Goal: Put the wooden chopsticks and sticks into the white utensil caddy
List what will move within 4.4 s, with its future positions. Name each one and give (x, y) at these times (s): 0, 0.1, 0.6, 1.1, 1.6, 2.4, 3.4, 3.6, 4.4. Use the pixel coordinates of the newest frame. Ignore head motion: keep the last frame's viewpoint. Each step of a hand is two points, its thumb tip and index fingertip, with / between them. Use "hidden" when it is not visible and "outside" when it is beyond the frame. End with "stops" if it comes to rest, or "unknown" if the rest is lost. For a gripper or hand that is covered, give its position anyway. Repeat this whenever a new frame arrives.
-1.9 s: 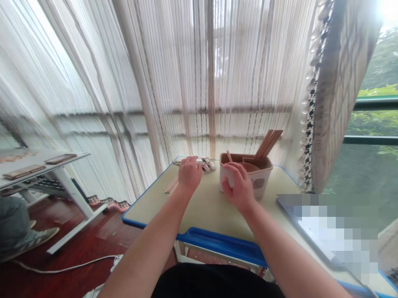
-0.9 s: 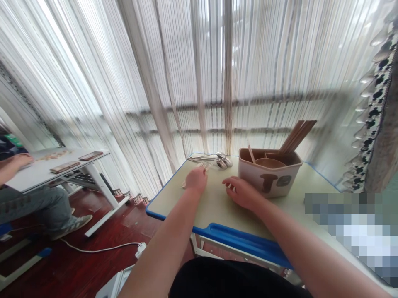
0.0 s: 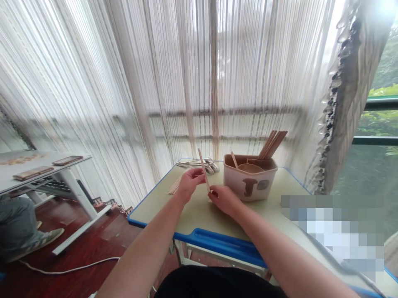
light wooden chopstick pair: (204, 171) (204, 173) (203, 170) (203, 170) (216, 152) (238, 150) (246, 158) (241, 157) (237, 159)
left hand: (206, 175)/(204, 171) (205, 174)/(204, 171) (205, 174)/(203, 172) (206, 175)/(204, 174) (208, 176)/(206, 180) (236, 145)/(237, 145) (226, 160)/(226, 153) (226, 162)/(226, 155) (231, 165)/(232, 157)
right hand: (210, 194)/(209, 195) (211, 193)/(209, 195) (208, 193)/(207, 192) (206, 193)/(208, 194) (227, 173)/(225, 174) (241, 164)/(243, 167) (242, 163)/(243, 161) (243, 164)/(244, 164) (243, 166)/(240, 167)

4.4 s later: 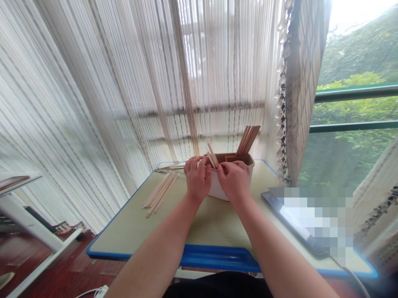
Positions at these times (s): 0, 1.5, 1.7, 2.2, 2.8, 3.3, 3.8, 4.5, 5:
light wooden chopstick pair: hidden hidden hidden (169, 186) (183, 174) (185, 173) (187, 169) (220, 164) (266, 157)
left hand: (209, 167)/(208, 158) (182, 177)/(181, 173) (183, 187)/(181, 184) (180, 186)/(182, 184) (181, 180)/(182, 181) (185, 168)/(187, 165) (186, 167)/(184, 161) (201, 177)/(204, 173) (211, 184)/(208, 167)
right hand: (220, 166)/(218, 167) (200, 183)/(198, 173) (204, 180)/(202, 171) (196, 186)/(193, 182) (201, 183)/(199, 172) (198, 187)/(194, 178) (197, 191)/(187, 188) (216, 171)/(219, 167) (252, 163)/(248, 159)

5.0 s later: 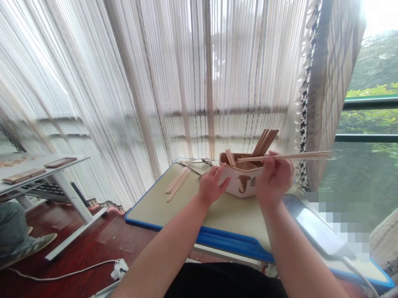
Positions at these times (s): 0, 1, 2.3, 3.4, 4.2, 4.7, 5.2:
light wooden chopstick pair: (283, 156) (234, 160) (238, 160) (266, 158) (251, 159) stops
left hand: (228, 179)/(225, 164) (228, 177)/(232, 165) (230, 178)/(234, 165) (227, 175)/(227, 163) (221, 170)/(221, 168) stops
right hand: (269, 160)/(265, 157) (240, 164)/(238, 162) (240, 163)/(239, 163) (283, 156)/(277, 157) (266, 154)/(272, 152) (261, 159)/(277, 147) (261, 160)/(264, 147)

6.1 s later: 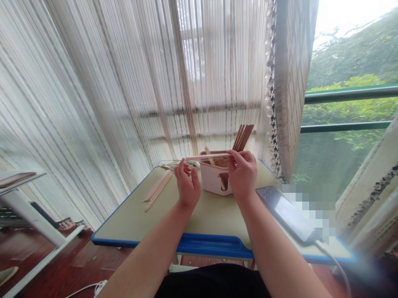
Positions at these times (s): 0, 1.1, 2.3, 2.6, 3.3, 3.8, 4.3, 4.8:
light wooden chopstick pair: (208, 156) (218, 156) (211, 157) stops
light wooden chopstick pair: hidden hidden hidden hidden hidden (163, 180) (173, 192) (174, 192)
light wooden chopsticks: (158, 188) (158, 188) (158, 188) (158, 188) (155, 188) (157, 187) (168, 194) (168, 197)
left hand: (194, 170)/(185, 159) (203, 174)/(203, 168) (205, 175)/(204, 169) (201, 175)/(202, 170) (164, 185)/(159, 180) (166, 189)/(162, 186) (171, 186)/(168, 188) (169, 186)/(167, 187)
right hand: (231, 156)/(226, 152) (217, 163)/(219, 168) (218, 163)/(216, 164) (216, 165)/(216, 154) (186, 191)/(184, 187) (185, 192)/(185, 193) (185, 192)/(188, 199) (185, 192)/(189, 199)

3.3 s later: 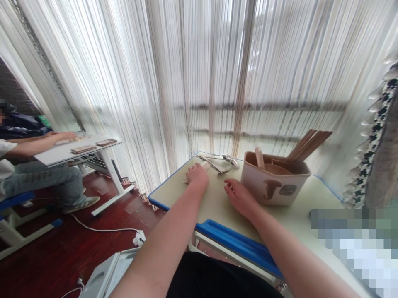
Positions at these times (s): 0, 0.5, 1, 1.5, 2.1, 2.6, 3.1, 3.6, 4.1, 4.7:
light wooden chopstick pair: hidden (201, 169) (209, 182) (211, 183) (212, 183) (227, 164) (229, 165) (232, 164) (316, 142) (270, 152)
light wooden chopsticks: (196, 174) (198, 174) (207, 183) (207, 185) (211, 189) stops
left hand: (202, 173)/(198, 167) (204, 178)/(200, 174) (209, 176)/(205, 178) (207, 176)/(204, 176) (210, 171)/(206, 173) (227, 165)/(223, 164) (228, 167)/(225, 165) (232, 167)/(227, 166) (240, 179)/(230, 184) (245, 181)/(238, 180)
right hand: (226, 186)/(224, 182) (225, 186)/(223, 187) (225, 186)/(226, 194) (226, 186)/(228, 195) (226, 186)/(228, 195) (225, 188)/(228, 196) (225, 188)/(227, 195) (232, 184)/(234, 189) (286, 163)/(289, 158) (270, 165)/(264, 166)

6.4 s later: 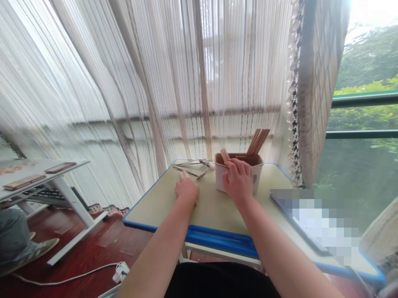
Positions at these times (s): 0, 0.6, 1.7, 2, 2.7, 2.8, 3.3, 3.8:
light wooden chopstick pair: (188, 185) (191, 194) (210, 138) (212, 146) (218, 162) (218, 162) (222, 160) (218, 161)
left hand: (197, 186)/(190, 181) (190, 185)/(189, 183) (216, 147)/(214, 145) (217, 155)/(215, 153) (214, 156)/(219, 158) (214, 156)/(217, 160) (219, 155)/(219, 156) (218, 153)/(214, 156)
right hand: (228, 172)/(226, 164) (237, 172)/(236, 169) (236, 169)/(235, 166) (235, 167)/(236, 168) stops

